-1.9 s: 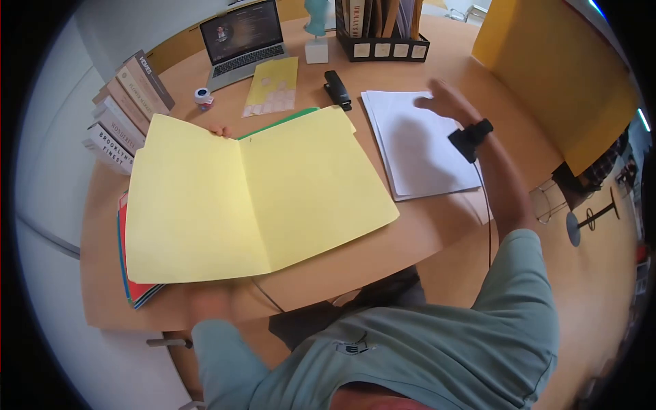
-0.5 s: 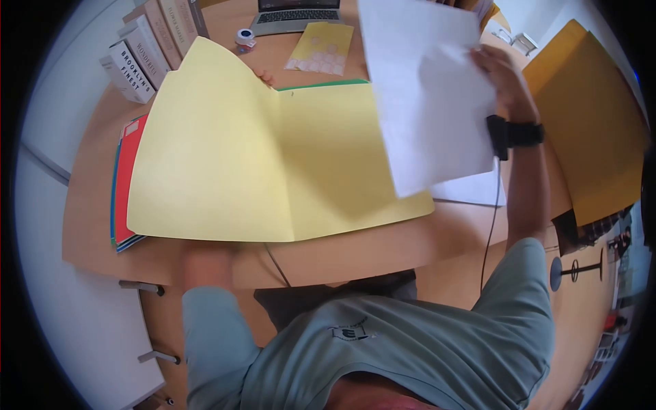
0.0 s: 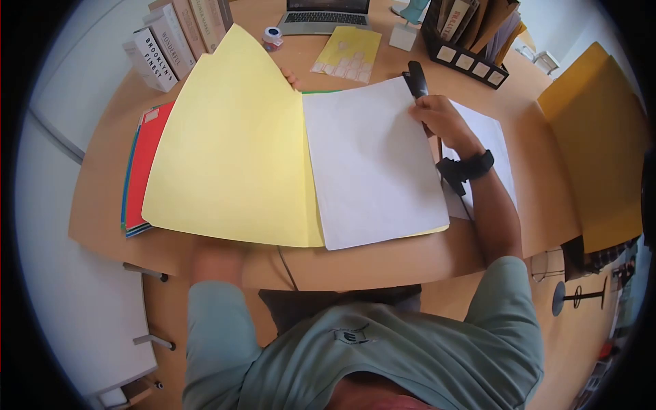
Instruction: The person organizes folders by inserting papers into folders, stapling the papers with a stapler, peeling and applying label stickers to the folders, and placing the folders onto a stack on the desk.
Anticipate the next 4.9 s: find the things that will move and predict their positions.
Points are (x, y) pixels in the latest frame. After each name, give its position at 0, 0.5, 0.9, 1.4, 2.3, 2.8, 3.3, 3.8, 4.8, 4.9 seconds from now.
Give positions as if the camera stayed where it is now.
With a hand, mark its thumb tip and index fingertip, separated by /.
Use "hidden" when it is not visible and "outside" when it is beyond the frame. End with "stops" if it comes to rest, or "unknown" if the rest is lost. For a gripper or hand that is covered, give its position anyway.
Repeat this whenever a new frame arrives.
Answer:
yellow folder: (292, 164) (291, 166) (292, 167) (292, 169) (296, 166) (298, 162) (298, 161) (297, 168) (365, 155) (369, 162)
black stapler: (416, 81) (416, 81) (416, 81) (416, 81) (416, 81) (390, 67) (364, 81) (354, 94) (415, 85) (417, 86)
left hand: (284, 62)/(301, 63) (285, 61)/(301, 63) (284, 62)/(300, 63) (285, 60)/(301, 62) (280, 61)/(300, 61) (272, 60)/(293, 62) (272, 62)/(292, 63) (286, 50)/(306, 55) (305, 69)/(307, 85) (299, 67)/(303, 85)
right hand: (411, 109)/(415, 119) (410, 113)/(416, 122) (411, 114)/(417, 122) (410, 116)/(416, 124) (425, 72)/(436, 74) (402, 68)/(390, 55) (382, 83)/(361, 75) (366, 98)/(352, 88) (411, 68)/(417, 64) (413, 65)/(418, 61)

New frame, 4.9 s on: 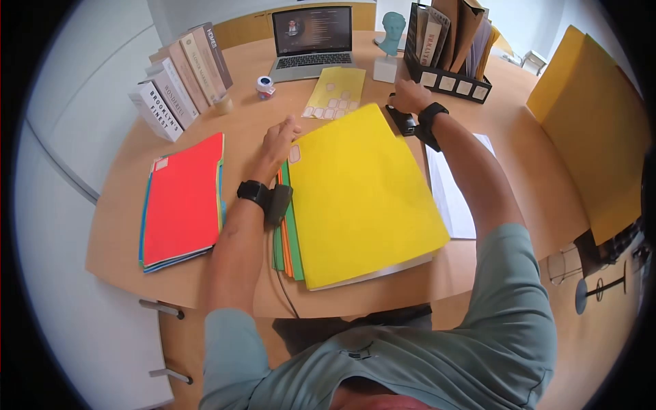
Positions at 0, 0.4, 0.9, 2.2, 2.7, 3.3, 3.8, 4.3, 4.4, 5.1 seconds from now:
yellow folder: (364, 197) (357, 205) (355, 207) (336, 218) (350, 213) (207, 197) (195, 206) (181, 193) (168, 214) (168, 214)
green folder: (293, 236) (293, 236) (293, 236) (293, 236) (293, 236) (293, 236) (293, 236) (293, 236) (293, 236) (351, 205)
white paper sheet: (390, 270) (390, 270) (390, 270) (342, 286) (330, 287) (210, 280) (198, 269) (191, 268) (189, 268) (180, 267)
left hand: (290, 116)/(296, 131) (282, 116)/(294, 136) (279, 116)/(294, 137) (283, 105)/(292, 120) (315, 143)/(319, 146) (163, 179)/(171, 180) (185, 177)/(178, 161) (226, 188)/(224, 164) (250, 170)/(245, 148) (280, 112)/(290, 117)
right hand: (394, 98)/(400, 93) (348, 114)/(351, 111) (355, 117)/(351, 118) (288, 150)/(292, 130) (339, 83)/(345, 85) (382, 101)/(374, 110) (405, 116)/(396, 124) (397, 125)/(389, 132) (397, 127)/(389, 134) (359, 92)/(342, 106)

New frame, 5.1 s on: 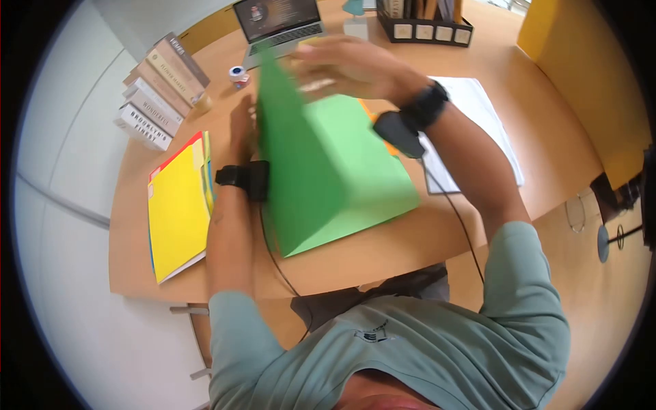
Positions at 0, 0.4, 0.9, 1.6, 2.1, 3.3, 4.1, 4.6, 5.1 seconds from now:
green folder: (323, 174) (280, 185) (280, 183) (284, 183) (277, 185) stops
black stapler: (373, 67) (373, 67) (373, 67) (373, 67) (373, 67) (373, 67) (373, 67) (372, 71) (311, 89)
white paper sheet: (474, 123) (474, 123) (462, 132) (441, 68) (347, 160) (336, 169) (344, 173) stops
left hand: (251, 97)/(262, 99) (239, 107)/(254, 106) (238, 116)/(253, 111) (232, 116)/(248, 110) (240, 109)/(254, 107) (238, 106)/(252, 105) (238, 98)/(253, 98) (238, 96)/(252, 96) (236, 93)/(251, 94)
right hand: (301, 58)/(290, 76) (426, 63)/(430, 60) (486, 99)/(496, 98) (463, 14)/(464, 20) (362, 98)/(367, 102) (366, 116)/(377, 122) (373, 97)/(381, 103) (373, 73)/(377, 66) (328, 86)/(311, 80)

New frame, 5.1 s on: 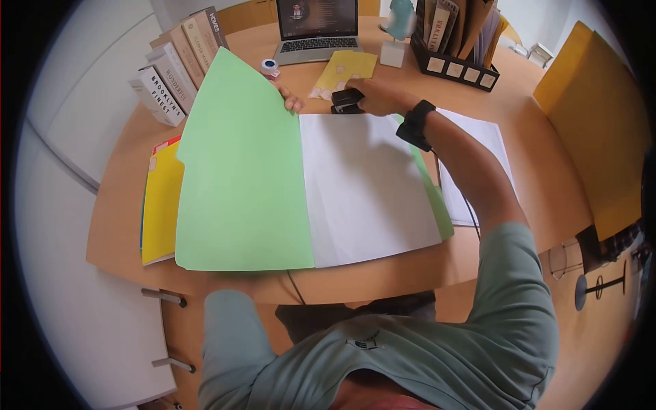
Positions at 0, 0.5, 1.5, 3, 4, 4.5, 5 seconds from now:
green folder: (294, 190) (294, 189) (330, 169) (351, 186) (218, 164) (181, 187) (186, 189)
black stapler: (348, 100) (348, 107) (403, 86) (423, 102) stops
white paper sheet: (366, 189) (366, 189) (366, 189) (356, 259) (218, 253) (182, 248) (182, 251)
left hand: (278, 84)/(291, 90) (281, 83)/(294, 89) (301, 90)/(303, 102) (284, 110)/(289, 113) (169, 139)/(178, 140) (140, 176)/(138, 179) (307, 97)/(312, 101)
right hand: (365, 101)/(349, 91) (364, 106)/(340, 103) (400, 82)/(399, 76) (296, 111)/(302, 107) (395, 53)/(384, 64) (410, 75)/(399, 84) (401, 97)/(399, 107)

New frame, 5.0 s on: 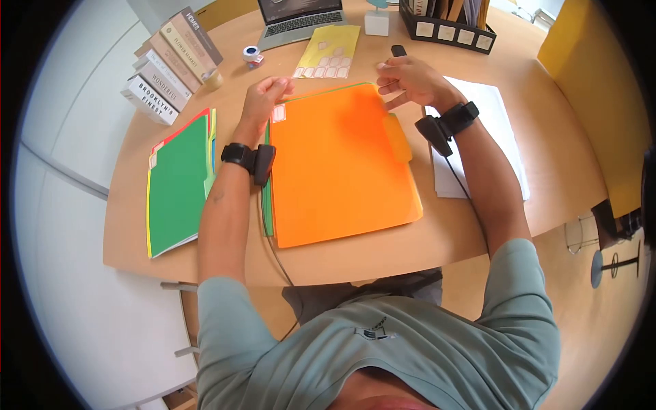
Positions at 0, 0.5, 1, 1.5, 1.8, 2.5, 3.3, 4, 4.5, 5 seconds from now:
orange folder: (343, 166) (343, 166) (276, 182) (283, 167) (281, 170) (275, 174) (272, 173) (274, 175) stops
black stapler: (399, 52) (399, 52) (399, 52) (399, 52) (399, 52) (399, 52) (399, 52) (399, 52) (391, 65) (317, 80)
white paper sheet: (482, 133) (482, 133) (482, 133) (470, 138) (475, 137) (400, 94) (325, 163) (331, 166) (340, 172) (340, 172)
left hand: (283, 79)/(291, 82) (256, 85)/(271, 87) (258, 91)/(273, 85) (237, 98)/(250, 94) (233, 102)/(249, 96) (238, 97)/(255, 95) (240, 92)/(253, 89) (245, 87)/(257, 84) (248, 82)/(260, 81) (252, 80)/(264, 80)
right hand: (378, 65)/(379, 76) (375, 69)/(376, 79) (254, 47)/(247, 67) (491, 114)/(511, 117) (499, 113)/(512, 112) (409, 59)/(414, 62) (360, 108)/(371, 112) (376, 104)/(390, 101) (395, 57)/(399, 52) (342, 77)/(326, 70)

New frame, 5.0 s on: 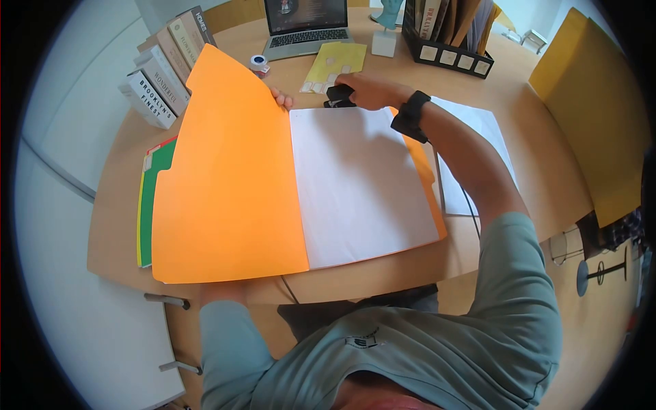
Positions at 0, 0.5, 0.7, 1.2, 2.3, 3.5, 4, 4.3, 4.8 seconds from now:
orange folder: (287, 188) (282, 187) (284, 190) (281, 190) (344, 172) (354, 178) (352, 189) (213, 163) (181, 190)
black stapler: (340, 96) (336, 102) (334, 107) (334, 110) (400, 82) (414, 85) (414, 85) (414, 85) hidden
left hand: (266, 89)/(277, 91) (266, 91)/(276, 93) (267, 92)/(277, 93) (270, 93)/(279, 95) (287, 103)/(289, 103) (291, 88)/(295, 99) (308, 127)/(314, 131) (158, 145)/(166, 145) (143, 161)/(141, 161)
right hand: (355, 95)/(339, 86) (344, 102)/(333, 100) (341, 107)/(330, 104) (344, 109)/(332, 107) (388, 60)/(388, 59) (306, 77)/(308, 76) (340, 64)/(339, 62) (398, 60)/(391, 60) (399, 79)/(390, 79)

